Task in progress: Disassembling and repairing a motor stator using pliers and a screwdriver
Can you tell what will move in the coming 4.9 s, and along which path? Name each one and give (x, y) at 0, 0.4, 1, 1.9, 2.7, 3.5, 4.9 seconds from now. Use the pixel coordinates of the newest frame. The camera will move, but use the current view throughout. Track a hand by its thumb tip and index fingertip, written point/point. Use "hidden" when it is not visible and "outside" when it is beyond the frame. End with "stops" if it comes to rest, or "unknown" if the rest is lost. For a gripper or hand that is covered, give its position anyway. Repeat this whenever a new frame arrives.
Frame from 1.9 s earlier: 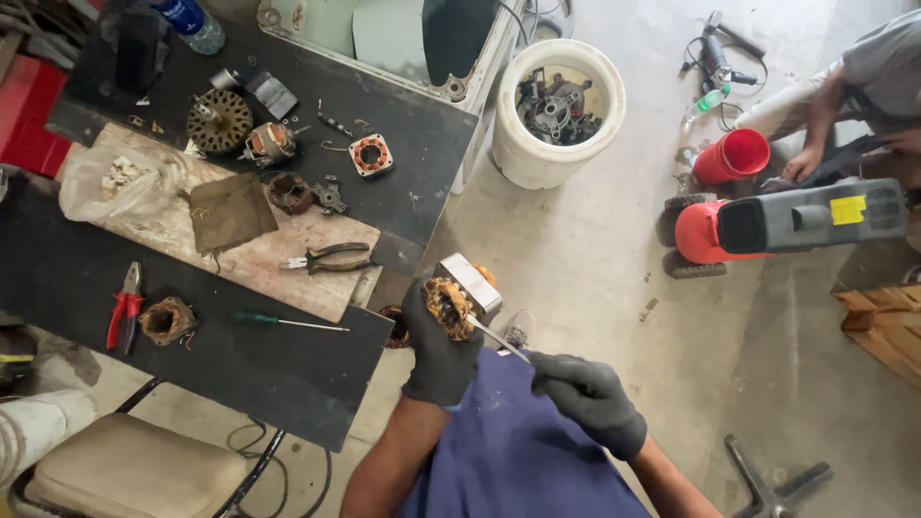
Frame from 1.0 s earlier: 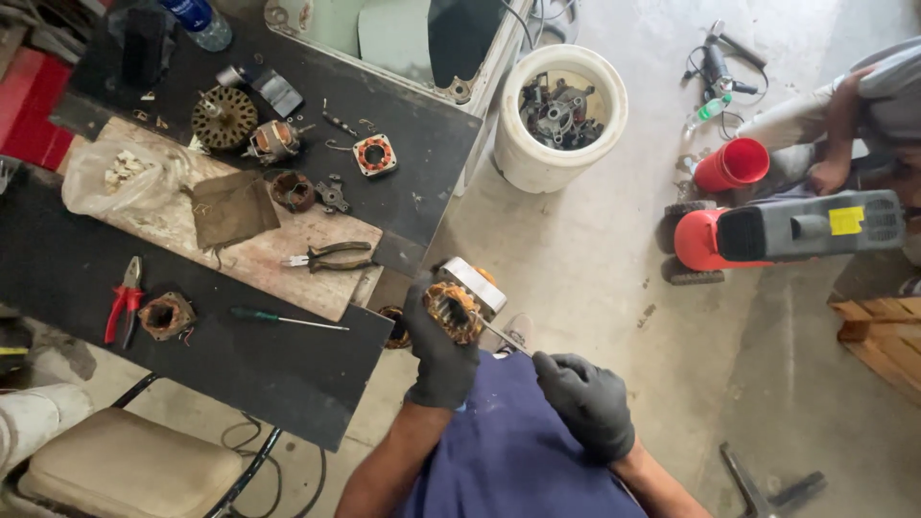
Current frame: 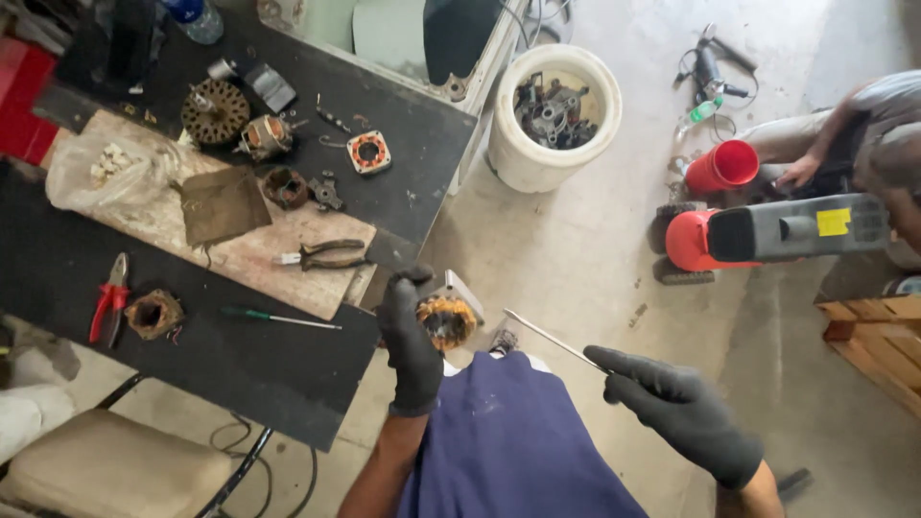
steel motor stator with copper windings: (449, 312) (457, 334) (458, 330) (471, 365) (471, 364) (471, 345) (468, 301)
long flathead screwdriver with red and black handle: (602, 370) (591, 372) (596, 367) (588, 387) (594, 385) (544, 366) (544, 346)
left hand: (407, 286)/(427, 278) (423, 288)/(446, 282) (404, 298)/(444, 286) (445, 312)/(477, 327) (441, 306)/(478, 320) (432, 293)/(464, 295) (428, 295)/(433, 276)
right hand: (612, 385)/(594, 352) (603, 391)/(584, 360) (612, 382)/(594, 356) (606, 398)/(583, 379) (612, 394)/(589, 374) (552, 380)/(536, 350) (554, 373)/(546, 345)

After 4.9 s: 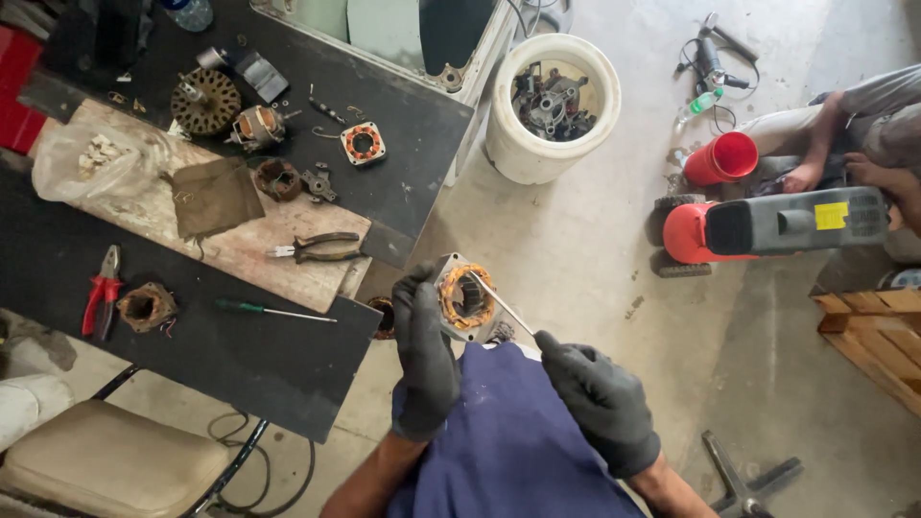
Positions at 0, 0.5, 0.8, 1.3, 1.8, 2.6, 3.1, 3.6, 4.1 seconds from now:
steel motor stator with copper windings: (465, 298) (473, 310) (471, 314) (480, 312) (437, 302) (357, 355) (364, 342) (414, 331) (480, 326)
long flathead screwdriver with red and black handle: (541, 342) (567, 324) (568, 331) (563, 325) (502, 362) (408, 331) (437, 351) (462, 360) (548, 318)
left hand: (424, 291)/(430, 272) (439, 290)/(442, 275) (436, 287)/(444, 276) (460, 290)/(458, 274) (418, 301)/(408, 278) (316, 326)/(335, 310) (315, 313)/(341, 298) (377, 305)/(393, 298) (443, 297)/(464, 304)
right hand: (551, 370)/(543, 342) (585, 344)/(568, 323) (580, 352)/(570, 331) (577, 356)/(552, 319) (497, 384)/(484, 335) (377, 354)/(383, 324) (407, 356)/(413, 345) (431, 356)/(434, 342) (520, 328)/(518, 303)

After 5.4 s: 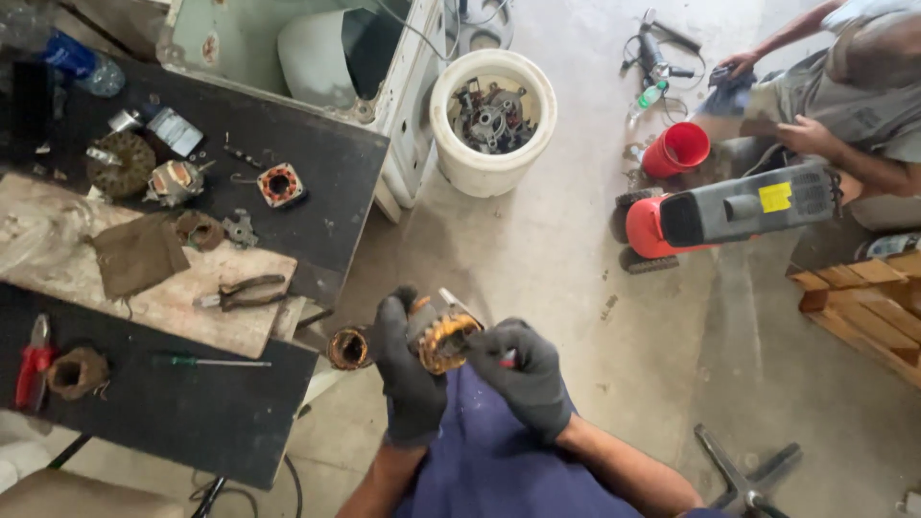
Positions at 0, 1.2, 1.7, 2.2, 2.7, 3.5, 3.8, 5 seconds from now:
steel motor stator with copper windings: (443, 332) (331, 283) (320, 275) (358, 304) (392, 313) (436, 308) (440, 307) (456, 314)
long flathead screwdriver with red and black handle: (501, 350) (434, 313) (389, 308) (465, 282) (436, 318) (487, 320) (489, 329) (498, 329)
left hand: (426, 318)/(414, 295) (285, 260)/(298, 245) (292, 240)/(302, 232) (334, 260)/(348, 264) (331, 245)/(388, 257) (413, 316)/(404, 301) (426, 331)/(410, 347) (428, 330)/(415, 356)
right hand: (473, 354)/(477, 347) (450, 342)/(435, 310) (387, 328)/(383, 293) (446, 292)/(452, 276) (433, 325)/(420, 297) (454, 340)/(454, 322) (447, 342)/(462, 328) (457, 337)/(472, 330)

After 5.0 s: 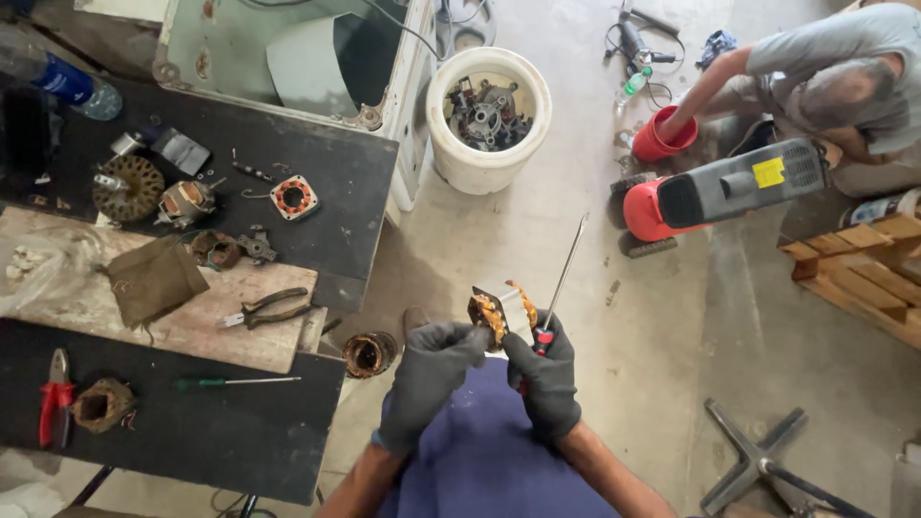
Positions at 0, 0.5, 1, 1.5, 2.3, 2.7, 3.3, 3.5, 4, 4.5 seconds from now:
steel motor stator with copper windings: (502, 315) (499, 315) (500, 304) (491, 308) (482, 307) stops
long flathead screwdriver with red and black handle: (545, 325) (540, 326) (540, 326) (528, 326) (513, 322) (510, 321) stops
left hand: (485, 333)/(478, 360) (478, 315)/(468, 342) (483, 324)/(484, 323) (466, 333)/(467, 326) (457, 324)/(449, 325) (442, 321)/(442, 310) (459, 325)/(461, 320) (451, 327)/(459, 329) (453, 326)/(450, 308) (455, 323)/(460, 321)
right hand: (506, 337)/(519, 329) (498, 338)/(512, 325) (493, 336)/(512, 319) (481, 335)/(505, 329) (475, 324)/(500, 310) (471, 321)/(494, 316) (470, 329)/(489, 314) (469, 328)/(487, 320) (473, 328)/(488, 319) (471, 320)/(491, 318)

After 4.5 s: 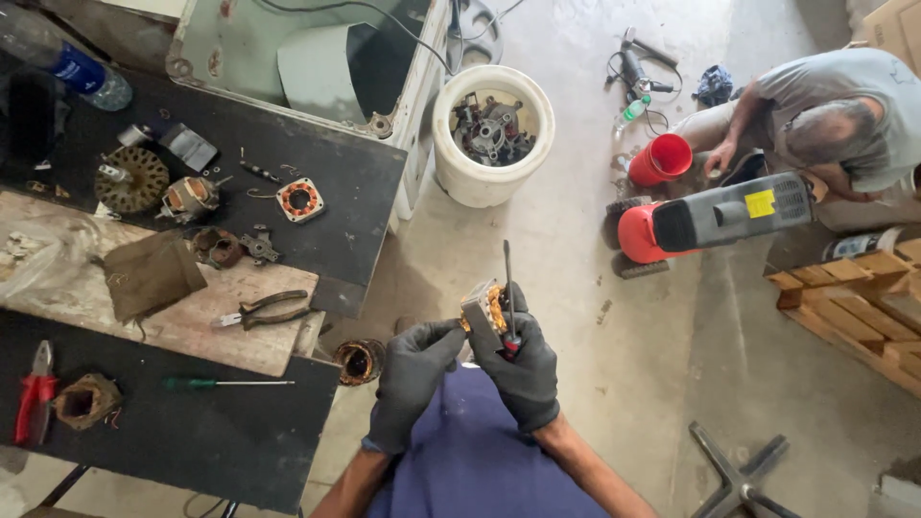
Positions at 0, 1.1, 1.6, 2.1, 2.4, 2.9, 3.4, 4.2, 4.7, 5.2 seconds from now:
steel motor stator with copper windings: (484, 315) (468, 305) (434, 296) (419, 309) (417, 313) (418, 314) (398, 320) (410, 297) (409, 350) (387, 326)
long flathead screwdriver with red and black handle: (511, 331) (497, 320) (464, 310) (450, 322) (451, 326) (451, 332) (439, 327) (453, 307) (449, 337) (432, 328)
left hand: (461, 331)/(465, 330) (448, 320)/(450, 316) (410, 308)/(410, 303) (396, 330)/(403, 326) (386, 343)/(391, 331) (397, 327)/(402, 332) (376, 326)/(373, 343) (342, 304)/(354, 304) (404, 265)/(413, 273) (313, 231)/(324, 254)
right hand: (477, 329)/(498, 329) (459, 315)/(484, 310) (422, 312)/(450, 300) (409, 322)/(432, 318) (416, 327)/(429, 323) (410, 333)/(432, 333) (407, 334)/(417, 331) (429, 307)/(434, 312) (408, 374)/(420, 329) (389, 347)/(398, 336)

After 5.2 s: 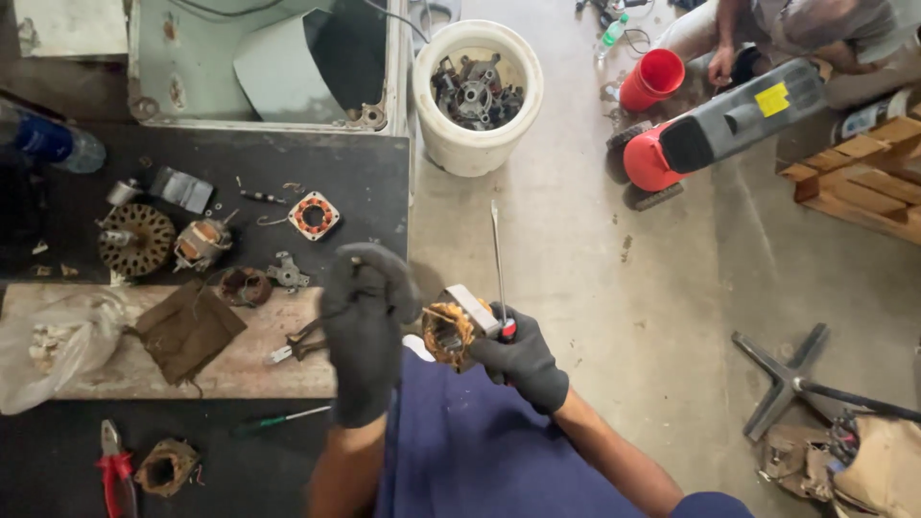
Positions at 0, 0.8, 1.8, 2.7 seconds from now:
steel motor stator with copper windings: (459, 327) (495, 306) (505, 349) (525, 330)
long flathead screwdriver with red and black handle: (505, 318) (547, 306) (560, 339) (574, 327)
thin strand of winding wire: (426, 311) (424, 325) (458, 343) hidden
left hand: (378, 254)/(397, 275) (337, 305)/(348, 299) (447, 315)/(420, 343) (396, 259)/(408, 246)
right hand: (468, 348)/(473, 334) (508, 321)/(515, 344) (515, 385)/(519, 334) (531, 342)/(531, 317)

